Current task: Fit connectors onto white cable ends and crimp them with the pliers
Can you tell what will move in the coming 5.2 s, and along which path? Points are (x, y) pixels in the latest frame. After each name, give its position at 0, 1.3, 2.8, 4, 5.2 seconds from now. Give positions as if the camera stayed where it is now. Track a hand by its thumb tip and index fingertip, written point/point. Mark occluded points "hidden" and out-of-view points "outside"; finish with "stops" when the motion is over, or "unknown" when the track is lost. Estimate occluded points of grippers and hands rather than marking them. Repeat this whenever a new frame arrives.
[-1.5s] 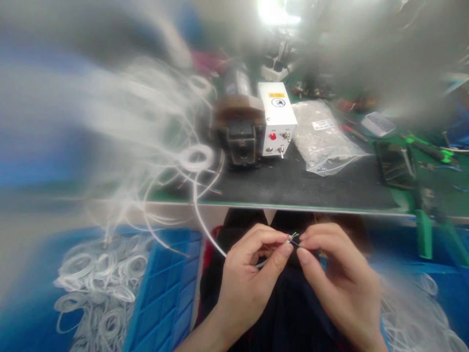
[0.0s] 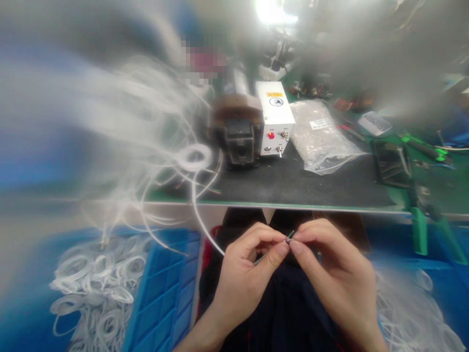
left hand: (285, 246)/(288, 248) (280, 245)/(285, 251) (276, 247)/(281, 256) (268, 237)/(272, 245) (275, 247)/(279, 254)
right hand: (293, 245)/(294, 244) (289, 240)/(292, 248) (282, 239)/(287, 253) (275, 246)/(273, 262) (279, 244)/(282, 247)

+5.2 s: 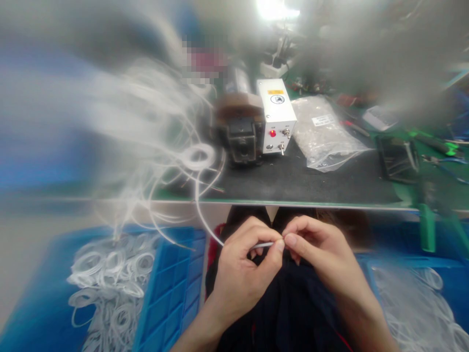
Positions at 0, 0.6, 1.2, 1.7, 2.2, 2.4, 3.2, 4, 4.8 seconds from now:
left hand: (277, 243)/(281, 250) (274, 239)/(280, 245) (277, 242)/(282, 249) (276, 238)/(281, 239) (281, 242)/(284, 251) (282, 235)/(285, 242) stops
right hand: (281, 240)/(285, 243) (282, 238)/(282, 239) (284, 236)/(288, 243) (285, 236)/(286, 244) (286, 238)/(289, 247) (289, 231)/(290, 240) (294, 234)/(293, 231) (290, 224)/(293, 237) (290, 230)/(294, 238)

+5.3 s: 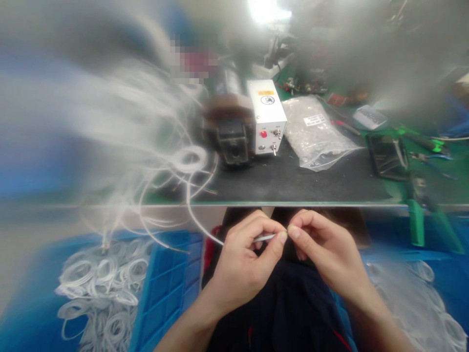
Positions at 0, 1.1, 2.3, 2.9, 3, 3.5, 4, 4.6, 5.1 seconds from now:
white cable with coiled end: (192, 216) (195, 212) (226, 194) (235, 193) (234, 193) (233, 193) (232, 192) (231, 192) (214, 198)
green-handled crimping pliers: (422, 200) (422, 200) (448, 214) (380, 200) (378, 199) (374, 200) (375, 200) (388, 207) (434, 218)
left hand: (281, 235)/(284, 244) (286, 231)/(289, 236) (342, 190)/(340, 198) (350, 204)/(355, 210) (350, 205)/(355, 210) (347, 206)/(354, 212) (348, 206)/(354, 213) (351, 204)/(352, 212) (327, 201)/(323, 209)
right hand: (289, 229)/(291, 239) (297, 224)/(298, 232) (434, 227)/(418, 212) (347, 234)/(345, 220) (345, 233)/(344, 218) (342, 229)/(345, 214) (342, 228)/(345, 211) (355, 230)/(359, 222) (405, 227)/(426, 229)

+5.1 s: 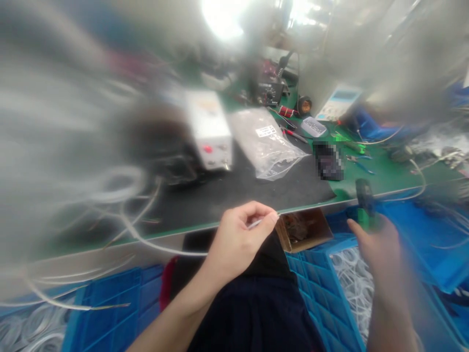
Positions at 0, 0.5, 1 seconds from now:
white cable with coiled end: (141, 240) (126, 251) (124, 251)
green-handled crimping pliers: (366, 211) (356, 205) (338, 195)
left hand: (279, 215)/(277, 224) (253, 219)/(256, 229) (243, 225)/(246, 237)

